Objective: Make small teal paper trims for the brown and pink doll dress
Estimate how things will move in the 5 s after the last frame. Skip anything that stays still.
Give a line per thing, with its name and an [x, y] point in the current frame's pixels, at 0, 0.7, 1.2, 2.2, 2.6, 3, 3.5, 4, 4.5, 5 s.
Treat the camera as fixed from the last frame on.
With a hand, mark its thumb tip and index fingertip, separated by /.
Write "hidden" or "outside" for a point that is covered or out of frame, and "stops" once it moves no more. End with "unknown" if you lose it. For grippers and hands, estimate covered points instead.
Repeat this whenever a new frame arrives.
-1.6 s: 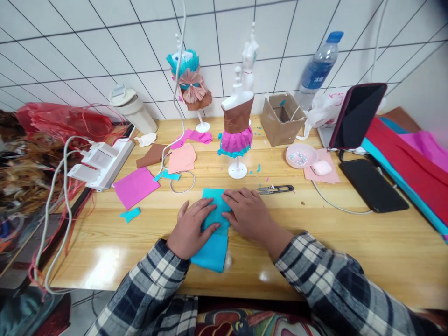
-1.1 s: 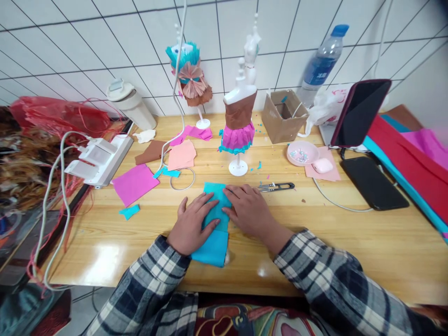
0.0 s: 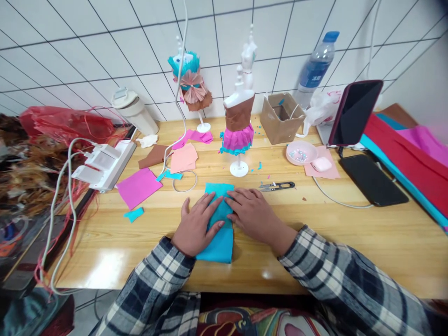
large folded teal paper sheet: [218, 229] [218, 229] [218, 229] [218, 229] [218, 229] [218, 229] [218, 217] [238, 211] [231, 227] [218, 220]
black thread snips: [278, 187] [269, 187] [267, 200] [235, 216] [235, 216] [251, 201] [270, 195] [259, 190] [265, 184] [241, 204]
right hand: [229, 216]/[225, 201] [270, 190]/[264, 182] [277, 199]/[272, 200] [238, 211]/[244, 214] [239, 212]/[244, 215] [240, 211]/[242, 206] [274, 196]/[269, 193] [247, 196]/[254, 205] [253, 189]/[252, 185] [245, 199]/[245, 215]

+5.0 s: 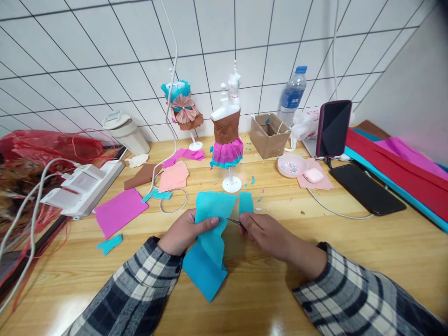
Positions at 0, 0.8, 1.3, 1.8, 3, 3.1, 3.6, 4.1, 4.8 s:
left hand: [220, 221]/[219, 222] [225, 224]/[226, 222] [225, 224]/[227, 220] [226, 223]/[226, 222] [225, 224]/[226, 224] [225, 225]/[227, 224] [230, 229]/[231, 224] [226, 230]/[230, 227] [226, 227]/[230, 219]
right hand: [240, 216]/[242, 235] [235, 221]/[238, 238] [234, 222]/[239, 237] [235, 222]/[241, 237] [236, 223]/[241, 238] [236, 223]/[241, 238] [234, 224]/[242, 239] [234, 223]/[241, 237] [239, 219]/[244, 237]

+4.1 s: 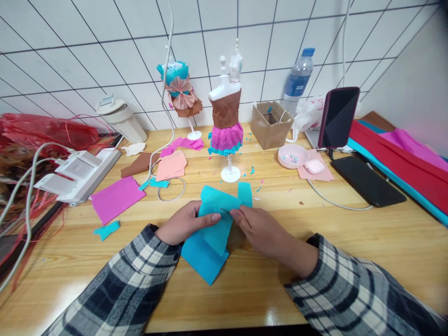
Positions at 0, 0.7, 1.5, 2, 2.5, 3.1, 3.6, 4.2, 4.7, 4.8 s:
large folded teal paper sheet: [211, 234] [209, 235] [212, 238] [212, 237] [213, 238] [214, 240] [214, 241] stops
left hand: [223, 217]/[227, 216] [223, 215]/[227, 208] [228, 221]/[231, 212] [224, 217]/[229, 211] [223, 219]/[230, 211] [216, 203]/[227, 212] unknown

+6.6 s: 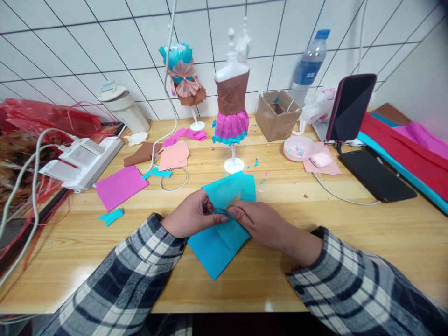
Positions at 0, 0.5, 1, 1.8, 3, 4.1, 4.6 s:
large folded teal paper sheet: [218, 236] [218, 240] [218, 241] [188, 189] [181, 184] stops
black thread snips: [224, 212] [224, 213] [224, 212] [245, 209] [273, 168] [263, 177] [255, 182]
narrow teal paper strip: [249, 188] [249, 188] [249, 188] [249, 188] [259, 175] [242, 190] [233, 197]
small teal paper rectangle: hidden hidden hidden [225, 196] [226, 215] [251, 214] [254, 219]
left hand: [230, 221]/[230, 198] [230, 222]/[229, 202] [232, 225]/[234, 202] [184, 187]/[192, 181] [220, 192]/[216, 195] [232, 221]/[238, 215] [227, 230]/[239, 220]
right hand: [229, 210]/[233, 220] [231, 210]/[235, 222] [230, 211]/[233, 221] [235, 212]/[229, 196] [259, 179]/[262, 177] [252, 185]/[259, 187] [246, 189]/[250, 190]

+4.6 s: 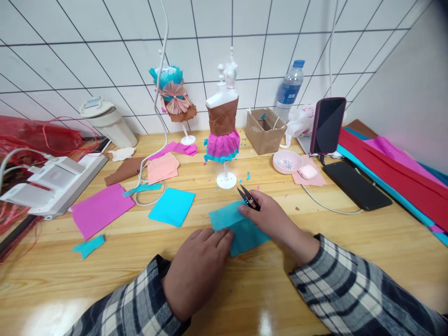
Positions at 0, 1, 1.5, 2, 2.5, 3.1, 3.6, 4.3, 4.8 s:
black thread snips: [249, 198] [247, 207] [258, 200] [259, 200] [261, 200] [267, 195] [241, 206] [258, 200] [229, 214]
narrow teal paper strip: [227, 216] [233, 215] [238, 215] [238, 215] [239, 215] [244, 200] [252, 196] stops
small teal paper rectangle: [247, 237] [247, 237] [247, 237] [247, 237] [247, 237] [247, 237] [237, 228] [228, 205] [205, 190]
left hand: [222, 252]/[234, 239] [234, 249]/[236, 229] [233, 247]/[238, 226] [233, 248]/[239, 228] [234, 248]/[239, 227] [226, 241]/[223, 213] [220, 237]/[216, 229] [235, 228]/[237, 211] [213, 206]/[208, 193]
right hand: [241, 206]/[245, 207] [244, 211]/[248, 206] [256, 210]/[254, 200] [257, 211]/[255, 198] [259, 214]/[256, 203] [262, 201]/[263, 203] [243, 220]/[243, 213] [239, 209]/[248, 205] [232, 211]/[228, 231]

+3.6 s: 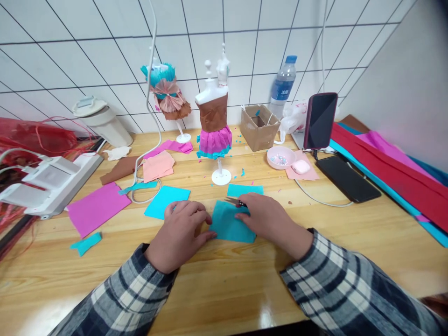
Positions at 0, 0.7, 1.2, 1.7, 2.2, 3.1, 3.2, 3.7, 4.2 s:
black thread snips: [236, 202] [251, 194] [222, 209] [219, 212] stops
small teal paper rectangle: [232, 223] [221, 200] [198, 186] [201, 189] [201, 189] [200, 189] [200, 189] [203, 191] [204, 193]
left hand: [215, 232]/[211, 224] [228, 222]/[230, 206] [207, 201]/[202, 189] [208, 204]/[202, 186] [210, 205]/[201, 186] [211, 205]/[203, 192] [212, 207]/[204, 193] [215, 208]/[206, 191] [210, 205]/[201, 184]
right hand: [238, 215]/[238, 209] [232, 204]/[241, 200] [225, 205]/[223, 225] [223, 212]/[220, 231] [222, 210]/[224, 232] stops

